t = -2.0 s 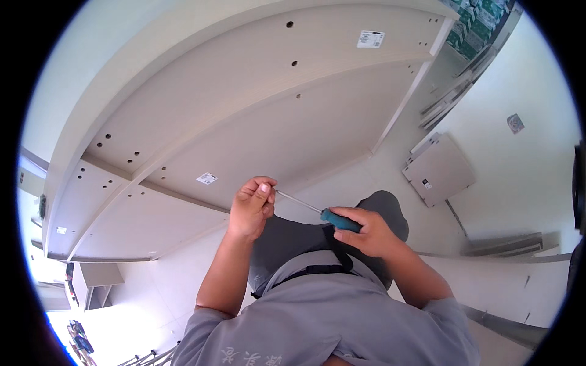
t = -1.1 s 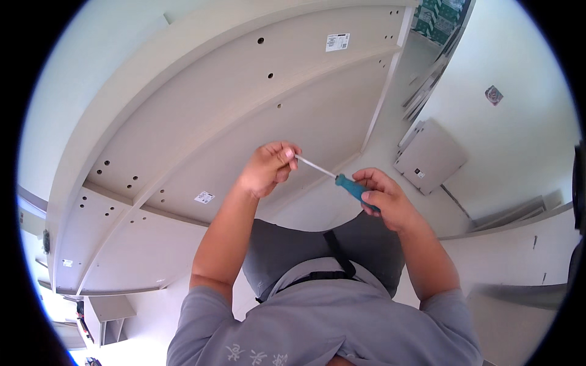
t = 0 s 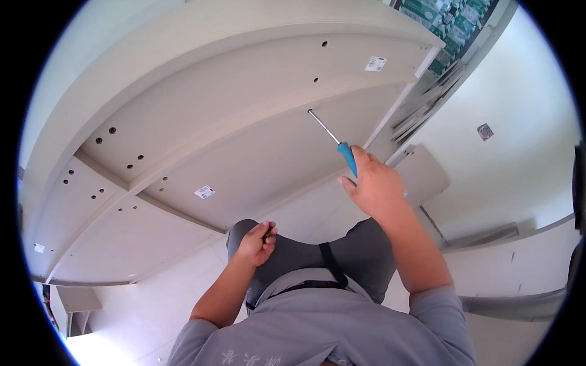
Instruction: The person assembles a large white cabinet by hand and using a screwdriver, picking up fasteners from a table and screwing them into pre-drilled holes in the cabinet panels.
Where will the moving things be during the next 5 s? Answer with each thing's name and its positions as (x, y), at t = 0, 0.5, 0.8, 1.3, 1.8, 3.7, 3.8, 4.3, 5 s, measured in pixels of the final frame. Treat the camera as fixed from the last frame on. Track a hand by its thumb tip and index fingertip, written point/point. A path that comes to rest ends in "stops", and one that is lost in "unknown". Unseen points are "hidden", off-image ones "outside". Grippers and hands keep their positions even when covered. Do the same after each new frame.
teal-handled screwdriver: (343, 148) (333, 164) (329, 217) (352, 210) (367, 189) (350, 189) (347, 193) (327, 207) (310, 245)
small metal cam lock: hidden hidden (285, 197) (319, 192) (355, 166) hidden hidden hidden hidden
left hand: (266, 222)/(272, 224) (262, 196)/(271, 197) (280, 192)/(287, 195) (325, 198)/(330, 192) (114, 26)/(103, 48) unknown
right hand: (352, 174)/(356, 149) (331, 198)/(326, 179) (339, 237)/(333, 216) (356, 225)/(357, 208) (365, 199)/(370, 191) (343, 196)/(346, 197) (343, 201)/(346, 201) (332, 219)/(332, 208) (318, 253)/(315, 243)

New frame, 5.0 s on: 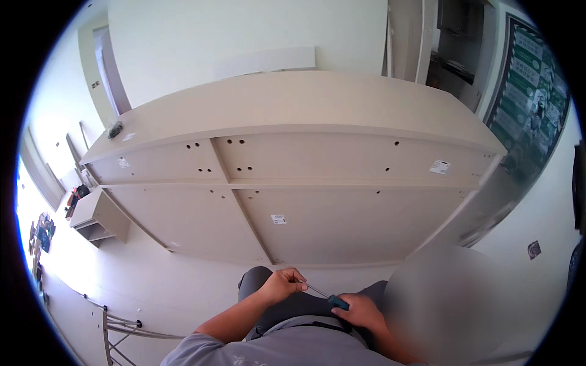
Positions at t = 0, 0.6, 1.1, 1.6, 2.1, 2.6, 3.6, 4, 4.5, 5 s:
teal-handled screwdriver: (333, 300) (328, 303) (264, 239) (253, 229) (260, 230) (259, 228) (305, 281) (310, 285) (272, 239) (253, 234)
small metal cam lock: (304, 284) (280, 236) (260, 192) stops
small metal cam lock: hidden hidden hidden hidden hidden hidden (273, 264) (274, 268) (255, 198) (255, 198)
left hand: (307, 283)/(305, 281) (302, 280)/(300, 275) (254, 192)/(267, 199) (266, 261)/(271, 261) (279, 274)/(281, 274) (282, 273)/(282, 276) (269, 258)/(277, 261) (275, 263)/(281, 264) (254, 200)/(267, 204) (288, 262)/(289, 265)
right hand: (335, 309)/(338, 302) (332, 308)/(333, 306) (267, 244)/(259, 251) (259, 232)/(247, 237) (268, 221)/(256, 239) (264, 218)/(259, 237) (301, 286)/(307, 283) (308, 285)/(307, 287) (268, 239)/(271, 241) (248, 230)/(253, 234)

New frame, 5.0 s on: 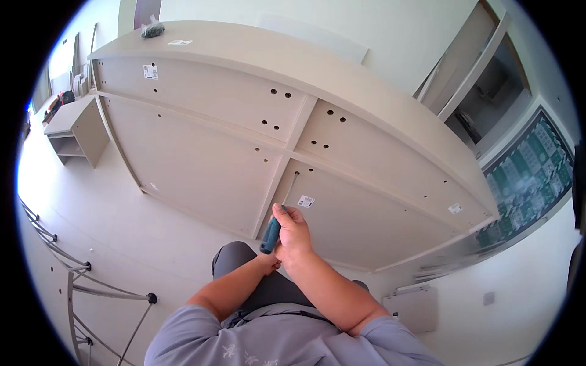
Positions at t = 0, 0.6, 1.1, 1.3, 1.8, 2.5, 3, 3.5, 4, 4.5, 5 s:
teal-handled screwdriver: (281, 210) (286, 209) (305, 267) (311, 286) (322, 271) (271, 265) (254, 260) (256, 257) (265, 273) (300, 270) (304, 265)
small metal cam lock: hidden hidden (285, 251) (289, 263) (300, 253) (265, 242) (263, 239) (262, 239) hidden hidden hidden
left hand: (281, 242)/(281, 246) (282, 244)/(285, 247) (282, 246)/(284, 251) (290, 255)/(290, 260) (300, 247)/(300, 250) (269, 285)/(275, 287) (270, 296)/(276, 298) (271, 298)/(277, 295) (252, 266)/(254, 268) (279, 246)/(279, 249) (296, 264)/(289, 259)
right hand: (280, 204)/(279, 209) (296, 195)/(283, 206) (300, 273)/(299, 268) (309, 291)/(306, 281) (318, 277)/(317, 266) (266, 268)/(267, 264) (250, 256)/(252, 256) (261, 248)/(253, 256) (261, 272)/(260, 274) (298, 274)/(295, 265) (299, 270)/(300, 261)

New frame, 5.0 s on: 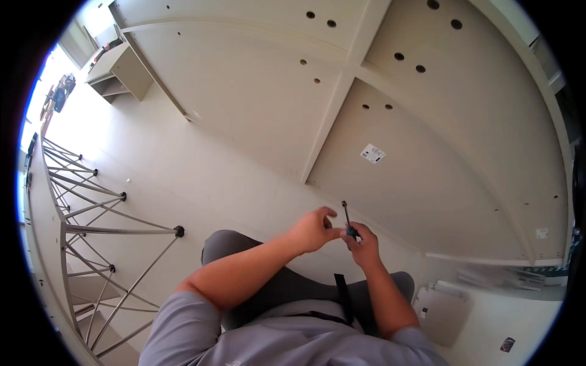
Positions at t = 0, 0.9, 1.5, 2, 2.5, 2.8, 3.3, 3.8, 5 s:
teal-handled screwdriver: (351, 231) (312, 225) (328, 231) (338, 231) (327, 232) (321, 222) (310, 217) stops
small metal cam lock: (344, 203) (289, 228) stops
small metal cam lock: hidden hidden (294, 207) (307, 209) (315, 207) (328, 198) (319, 190) stops
left hand: (340, 232)/(333, 221) (303, 274)/(305, 273) (287, 206)/(289, 197) (303, 208)/(307, 201) (320, 210)/(318, 193) (308, 213)/(294, 185) (272, 241)/(266, 223) (285, 240)/(287, 232) (301, 252)/(301, 247)
right hand: (343, 235)/(348, 225) (307, 222)/(306, 221) (326, 237)/(322, 223) (337, 238)/(333, 223) (321, 238)/(325, 225) (316, 227)/(317, 218) (305, 215)/(306, 211) (302, 212)/(303, 209) (317, 198)/(306, 208)

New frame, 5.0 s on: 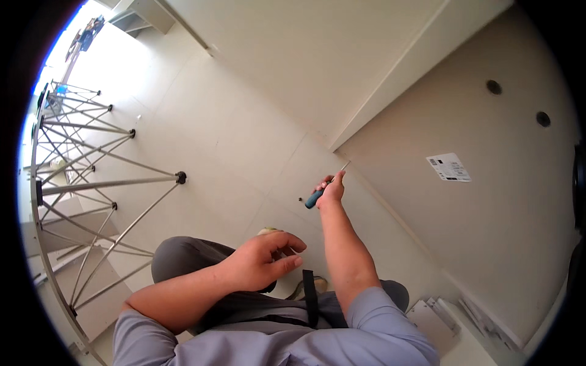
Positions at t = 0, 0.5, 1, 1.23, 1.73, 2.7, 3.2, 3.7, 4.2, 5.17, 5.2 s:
teal-handled screwdriver: (327, 187) (346, 215) (365, 253) (374, 248) (397, 277) (379, 238) (375, 235) (379, 230) (377, 230) (390, 223) (388, 223)
small metal cam lock: (300, 199) (300, 199) (344, 209) (374, 216) (426, 279) (401, 217) (402, 219) (404, 219) hidden hidden hidden
left hand: (298, 259)/(301, 248) (299, 204)/(293, 193) (330, 201)/(326, 198) (376, 203)/(371, 204) (422, 257)/(423, 249) unknown
right hand: (346, 170)/(329, 179) (340, 207)/(340, 213) (360, 260)/(364, 251) (368, 256)/(374, 242) (388, 285)/(400, 271) (373, 240)/(377, 242) (372, 233)/(374, 239) (377, 236)/(378, 237) (375, 226)/(375, 233) (393, 224)/(381, 226) (394, 224)/(380, 226)

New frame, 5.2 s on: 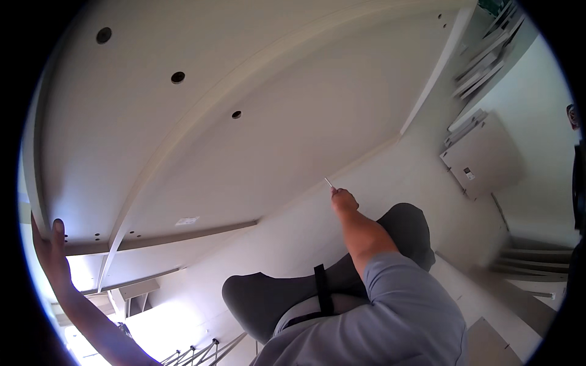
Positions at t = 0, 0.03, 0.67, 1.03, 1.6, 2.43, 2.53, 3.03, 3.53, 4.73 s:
teal-handled screwdriver: (334, 189) (334, 191) (341, 204) (335, 203) hidden hidden hidden hidden hidden hidden
plastic bag of fasteners: (67, 259) (67, 259) (67, 259) (67, 259) (67, 259) (70, 238) (70, 241) (66, 231) (56, 165) (56, 153)
left hand: (58, 221)/(37, 208) (58, 222)/(36, 211) (76, 211)/(52, 175) (75, 210)/(51, 180) (59, 234)/(56, 241) (68, 243)/(68, 239) (67, 242)/(68, 240) (61, 229)/(64, 230) (44, 166)/(56, 166) (59, 165)/(59, 163)
right hand: (332, 188)/(337, 197) (333, 187)/(338, 197) (335, 184)/(338, 200) (331, 212)/(333, 205) unknown

